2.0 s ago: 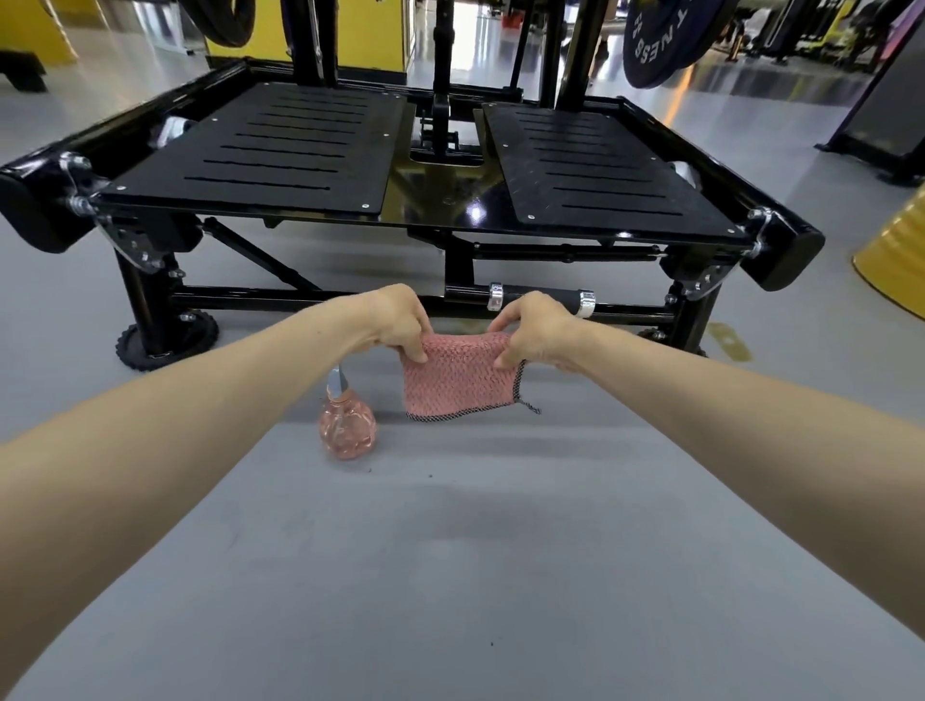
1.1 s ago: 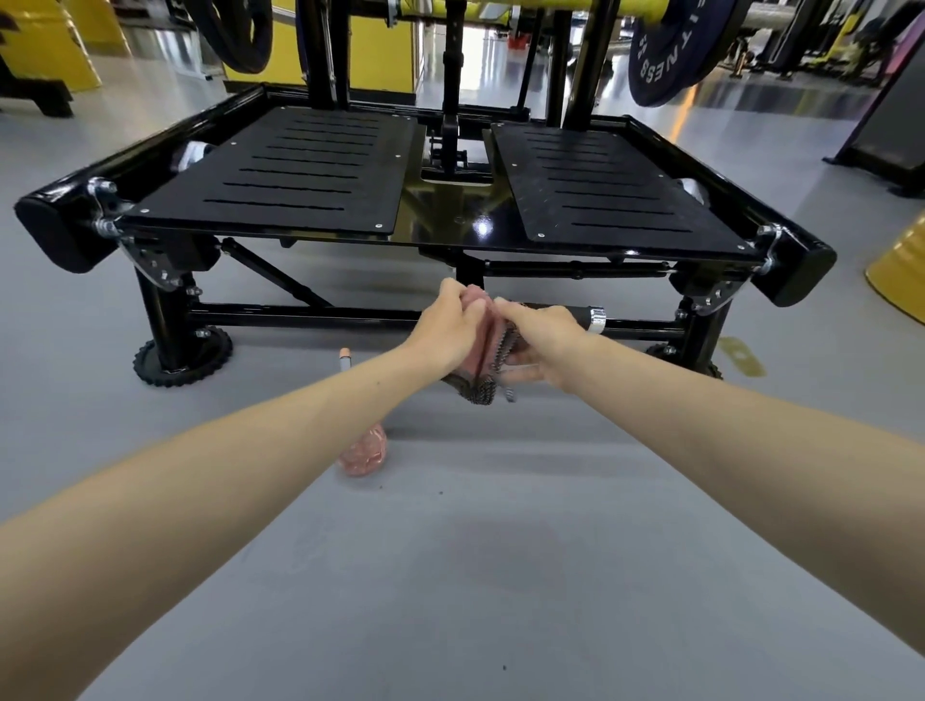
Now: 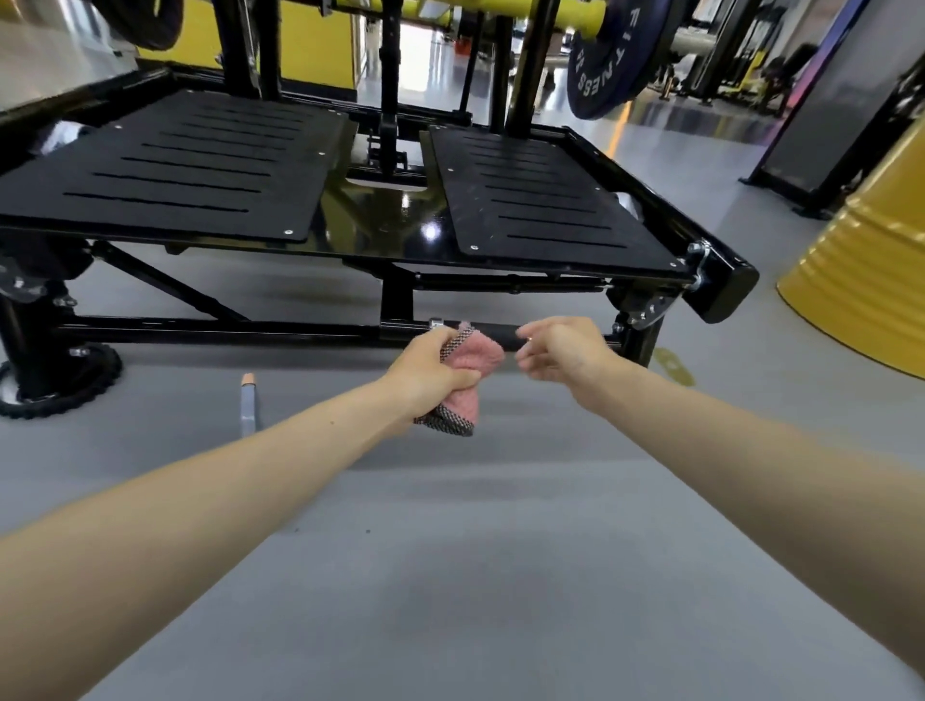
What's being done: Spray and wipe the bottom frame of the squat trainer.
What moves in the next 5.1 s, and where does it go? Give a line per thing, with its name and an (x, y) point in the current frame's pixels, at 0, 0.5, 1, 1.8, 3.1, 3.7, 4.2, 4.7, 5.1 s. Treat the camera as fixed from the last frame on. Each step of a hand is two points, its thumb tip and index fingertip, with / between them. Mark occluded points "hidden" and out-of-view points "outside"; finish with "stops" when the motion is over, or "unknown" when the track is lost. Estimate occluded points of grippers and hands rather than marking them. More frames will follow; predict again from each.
pink towel with dark edging: (462, 379) (564, 333) (521, 330) (504, 351) (480, 331) (544, 319) (500, 333) (432, 322) (521, 355)
left hand: (478, 378)/(474, 350) (560, 321)/(564, 318) (535, 323)/(532, 332) (532, 380)/(526, 379) (431, 344)/(454, 328) (523, 324)/(527, 312) (522, 311)/(529, 316) (449, 315)/(456, 314) (529, 300)/(522, 301)
right hand: (535, 349)/(518, 340) (583, 325)/(543, 337) (568, 323)/(545, 332) (547, 324)/(533, 330) (526, 318)/(519, 325) (524, 327)/(518, 331) (523, 322)/(520, 327) (524, 322)/(520, 327) (524, 329)/(519, 328)

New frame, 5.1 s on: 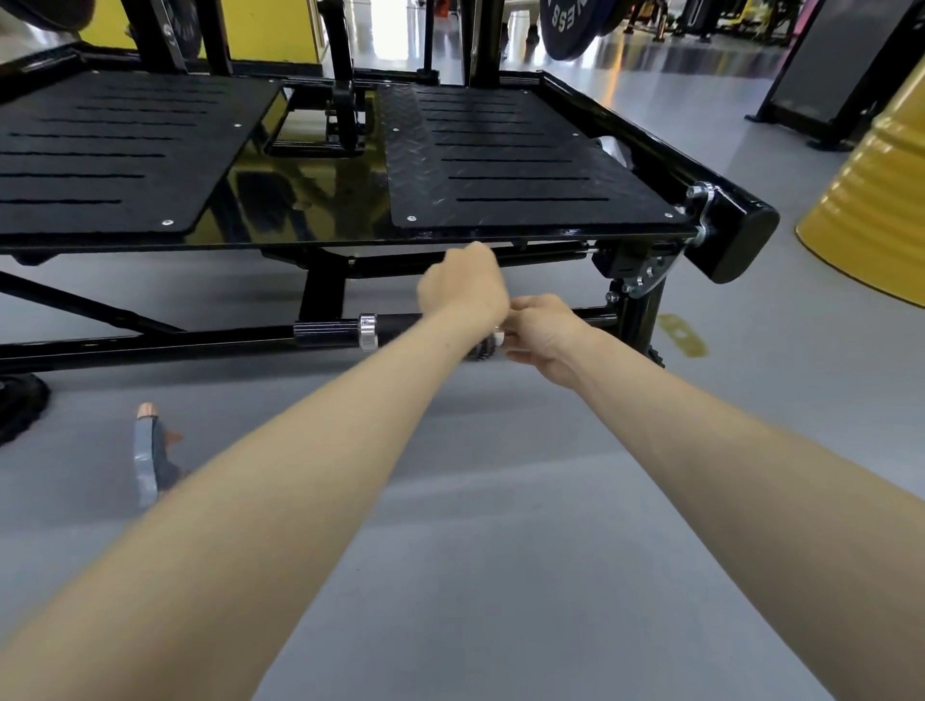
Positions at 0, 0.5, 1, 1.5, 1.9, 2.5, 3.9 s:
pink towel with dark edging: (483, 347) (470, 330) (489, 379) (413, 370) (408, 372) (482, 364) (408, 304)
left hand: (486, 278)/(478, 279) (440, 355)/(464, 304) (481, 356)/(492, 348) (412, 360)/(428, 342) (397, 361)/(397, 327) (462, 362)/(481, 347) (384, 303)/(383, 299)
right hand: (486, 314)/(481, 313) (485, 303)/(478, 308) (494, 305)/(485, 314) (491, 303)/(480, 312) (491, 303)/(484, 310) (489, 304)/(481, 314) (427, 348)/(410, 304)

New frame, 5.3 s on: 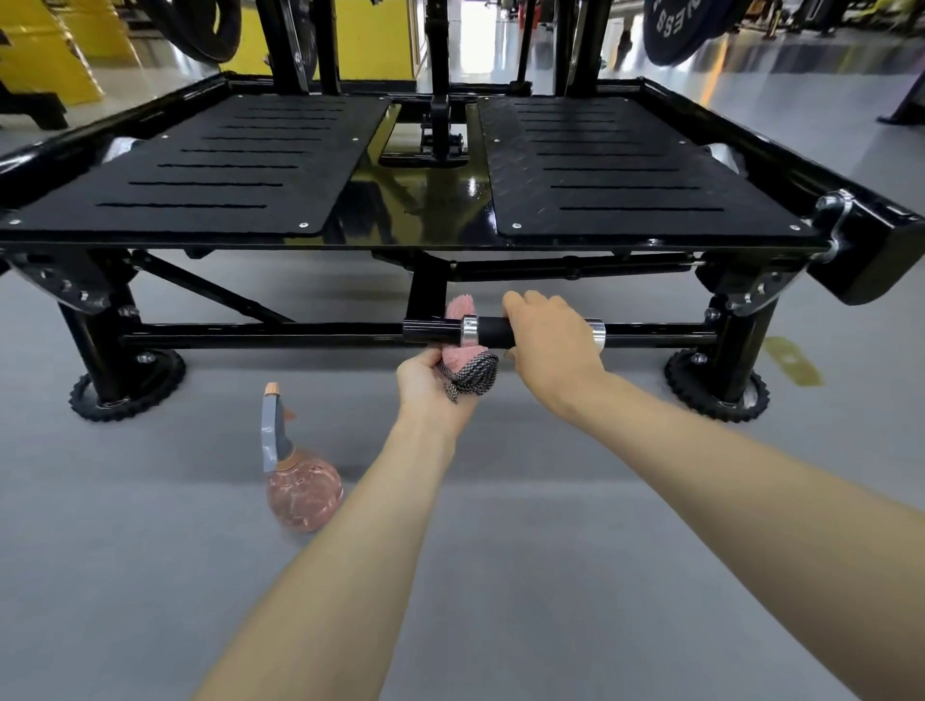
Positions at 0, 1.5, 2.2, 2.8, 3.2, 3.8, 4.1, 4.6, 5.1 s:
pink towel with dark edging: (467, 358) (439, 317) (433, 299) (390, 307) (419, 333) (427, 348) (485, 279) (609, 327) (577, 316)
left hand: (445, 351)/(465, 335) (400, 313)/(455, 305) (381, 313)/(445, 288) (390, 316)/(390, 297) (404, 317)/(426, 302) (397, 346)/(418, 339) (465, 286)/(463, 278) (599, 305)/(608, 294) (613, 346)/(599, 359)
right hand: (524, 338)/(515, 309) (526, 343)/(505, 310) (547, 371)/(520, 335) (551, 379)/(520, 335) (554, 383)/(521, 332) (515, 350)/(502, 302) (574, 324)/(576, 294) (651, 314)/(605, 345) (679, 340)/(640, 369)

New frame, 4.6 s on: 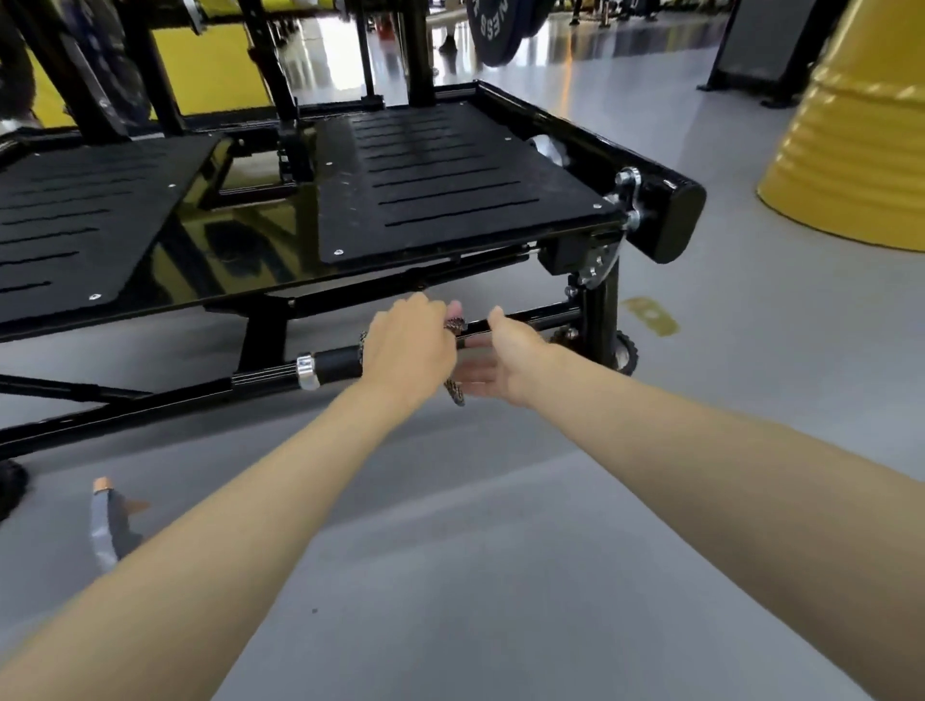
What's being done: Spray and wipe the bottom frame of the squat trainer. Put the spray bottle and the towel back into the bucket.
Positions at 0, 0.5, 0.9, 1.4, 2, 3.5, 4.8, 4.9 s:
pink towel with dark edging: (454, 332) (421, 328) (417, 309) (307, 344) (287, 374) (240, 498) hidden hidden
pink spray bottle: (113, 529) (113, 529) (113, 529) (113, 529) (113, 529) (157, 573) hidden hidden
left hand: (436, 314)/(448, 300) (461, 350)/(452, 365) (462, 375)/(452, 374) (312, 402)/(336, 400) (243, 382)/(283, 339) (164, 491)/(161, 510) unknown
right hand: (491, 311)/(461, 348) (525, 328)/(502, 362) (511, 311)/(483, 347) (444, 339)/(440, 336) (448, 344)/(433, 330) (218, 504)/(230, 491) unknown

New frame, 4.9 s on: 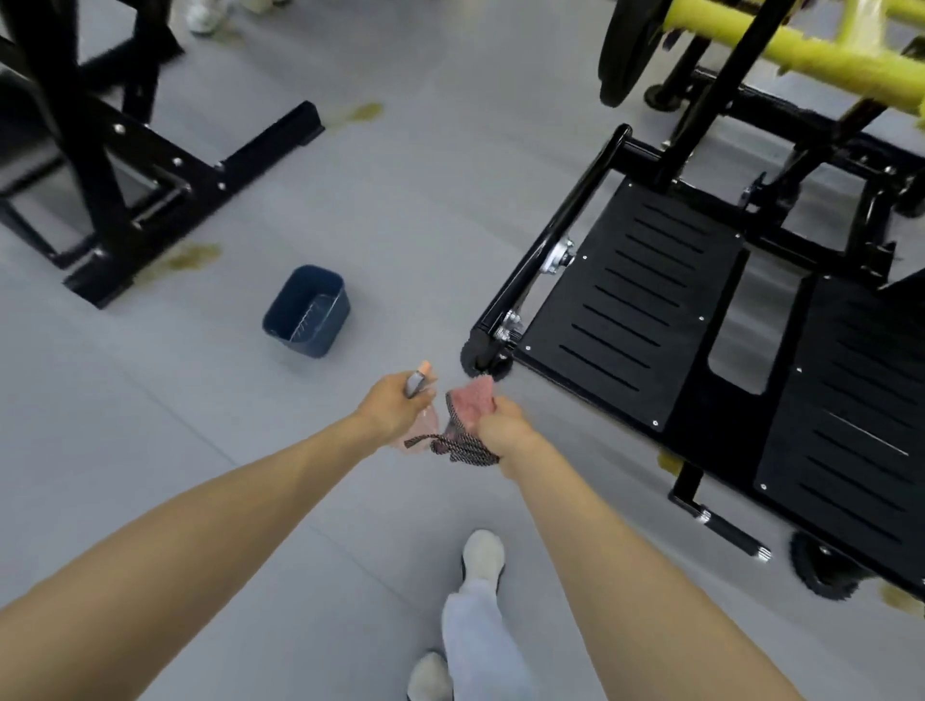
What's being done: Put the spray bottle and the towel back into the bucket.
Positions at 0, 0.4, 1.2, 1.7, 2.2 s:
pink towel with dark edging: (468, 419) (430, 323) (308, 271) (294, 271) (294, 271)
pink spray bottle: (419, 421) (370, 325) (264, 293) (284, 313) (297, 327)
left hand: (432, 391)/(433, 381) (371, 300)/(374, 301) (253, 282)/(261, 280) (275, 300)/(277, 304) (294, 315)/(294, 322)
right hand: (473, 420)/(476, 413) (428, 310)/(430, 312) (310, 277)/(316, 268) (298, 283)/(315, 272) (320, 312)/(326, 308)

